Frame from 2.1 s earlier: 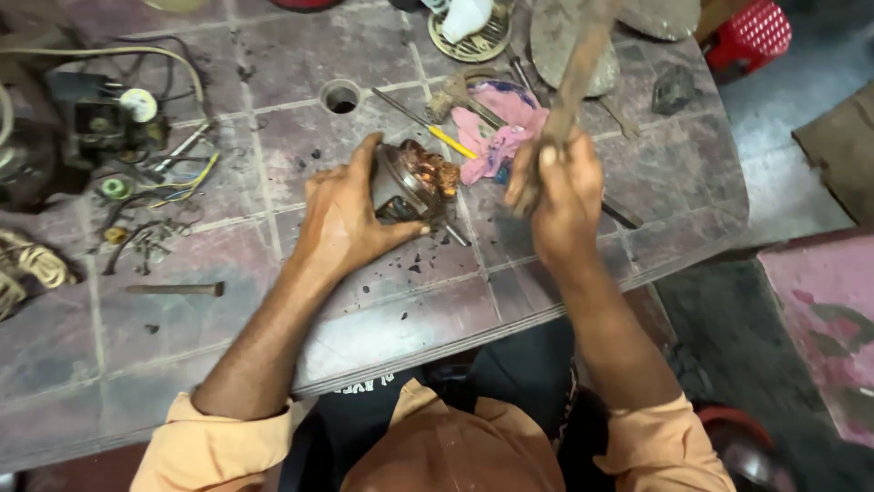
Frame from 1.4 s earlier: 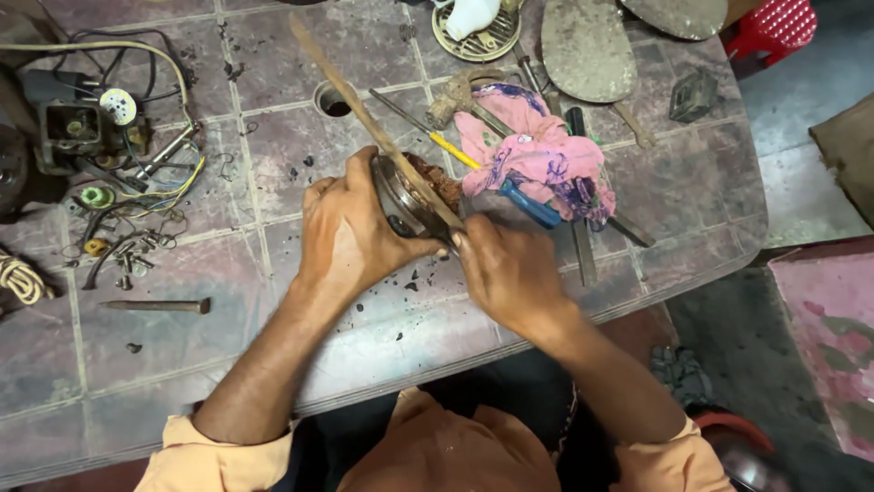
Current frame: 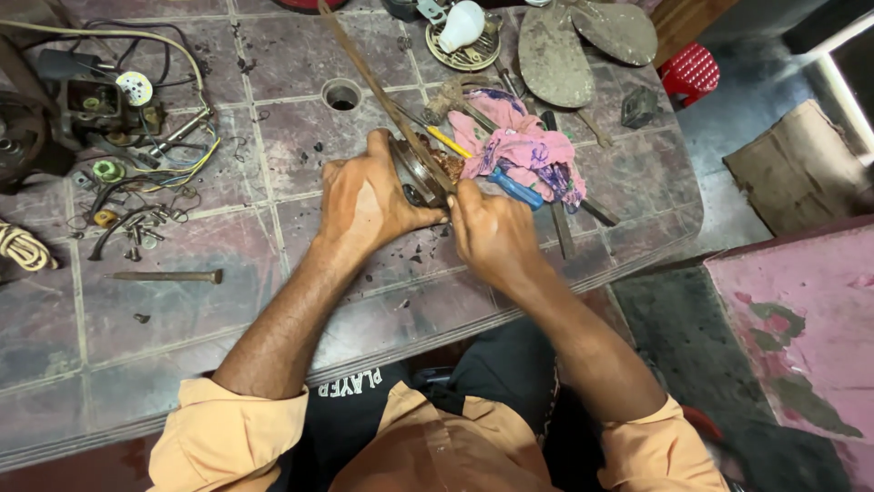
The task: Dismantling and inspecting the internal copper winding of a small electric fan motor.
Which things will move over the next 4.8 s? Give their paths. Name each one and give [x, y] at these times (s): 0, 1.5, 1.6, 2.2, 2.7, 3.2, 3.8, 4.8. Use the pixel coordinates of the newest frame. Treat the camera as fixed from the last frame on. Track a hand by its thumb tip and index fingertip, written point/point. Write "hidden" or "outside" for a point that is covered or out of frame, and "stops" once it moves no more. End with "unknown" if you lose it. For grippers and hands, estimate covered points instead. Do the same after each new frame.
long rusty hacksaw blade: [389, 109] [427, 168] [386, 115] [395, 111] [384, 111] [522, 131] [466, 141] [415, 133]
right hand: [452, 201]/[465, 204] [476, 245]/[484, 237] [454, 206]/[462, 193] [452, 196]/[465, 195] [455, 197]/[464, 186] [526, 241]/[513, 234] [505, 255]/[501, 239] [480, 229]/[485, 228]

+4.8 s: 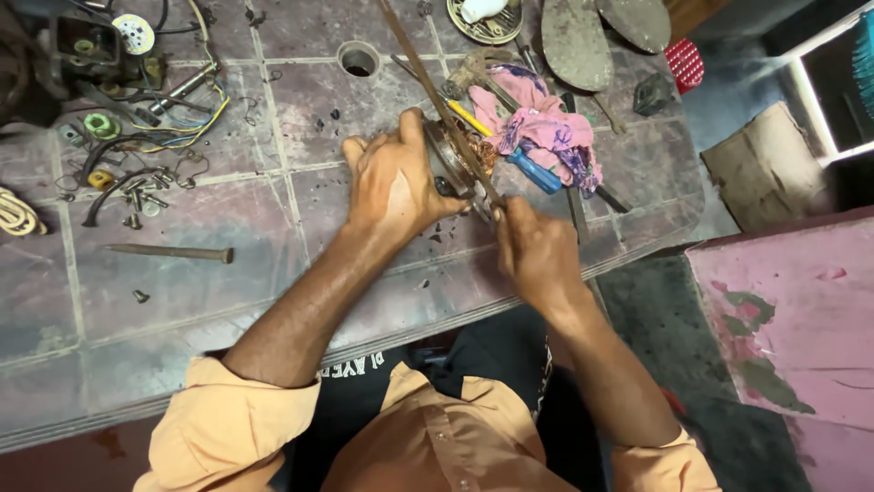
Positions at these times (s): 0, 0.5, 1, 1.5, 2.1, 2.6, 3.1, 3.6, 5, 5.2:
fan motor with copper winding: [455, 161] [455, 157] [448, 154] [448, 157] [448, 156] [440, 160] [440, 155] [439, 163] [434, 166] [443, 163]
long rusty hacksaw blade: [440, 107] [436, 104] [424, 92] [494, 199] [412, 86] [412, 80] [437, 129] [408, 87] [419, 115] [439, 134]
left hand: [466, 207]/[415, 127] [466, 205]/[415, 129] [467, 203]/[411, 128] [461, 205]/[405, 119] [461, 202]/[404, 130] [456, 206]/[407, 135] [462, 200]/[404, 131] [459, 206]/[412, 131] [452, 211]/[402, 137] [453, 212]/[402, 140]
right hand: [499, 214]/[505, 213] [494, 207]/[503, 209] [480, 183]/[491, 178] [544, 272]/[552, 266] [476, 187]/[484, 188] [476, 194]/[465, 130] [507, 243]/[484, 177] [472, 193]/[452, 126] [472, 200]/[452, 134] [490, 232]/[471, 169]

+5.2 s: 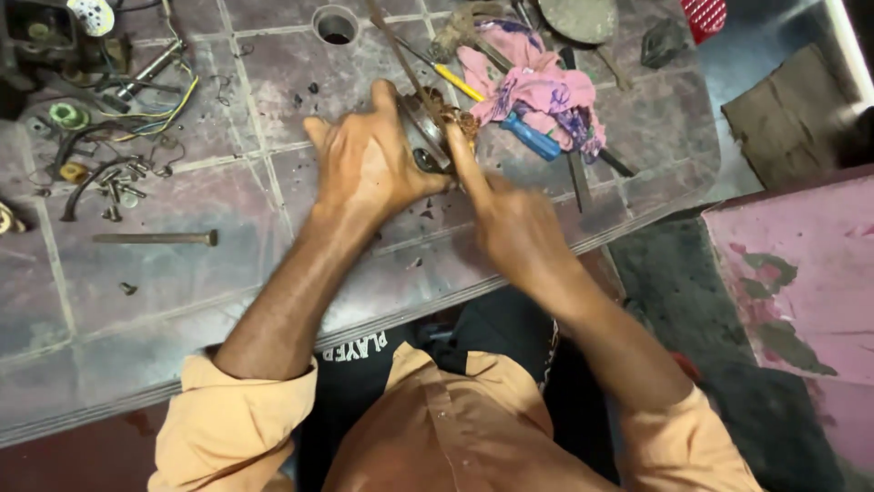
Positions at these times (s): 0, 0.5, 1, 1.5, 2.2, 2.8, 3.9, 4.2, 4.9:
long rusty hacksaw blade: [423, 98] [387, 58] [397, 67] [408, 66] [415, 36] [532, 4] [415, 74] [417, 95] [417, 95]
blue-handled screwdriver with yellow sleeve: [460, 85] [460, 85] [460, 85] [460, 85] [460, 85] [460, 85] [460, 85] [469, 96] [556, 153]
left hand: [444, 184]/[385, 107] [440, 186]/[382, 93] [440, 178]/[380, 90] [440, 178]/[382, 87] [435, 179]/[380, 90] [442, 180]/[389, 75] [447, 181]/[398, 77] [446, 185]/[402, 61] [463, 181]/[405, 94]
right hand: [485, 205]/[460, 137] [470, 172]/[441, 89] [480, 189]/[454, 114] [488, 195]/[466, 124] [493, 152]/[464, 64] [516, 45]/[520, 21] [482, 130]/[477, 103] [505, 135]/[513, 120] [586, 223]/[604, 178]

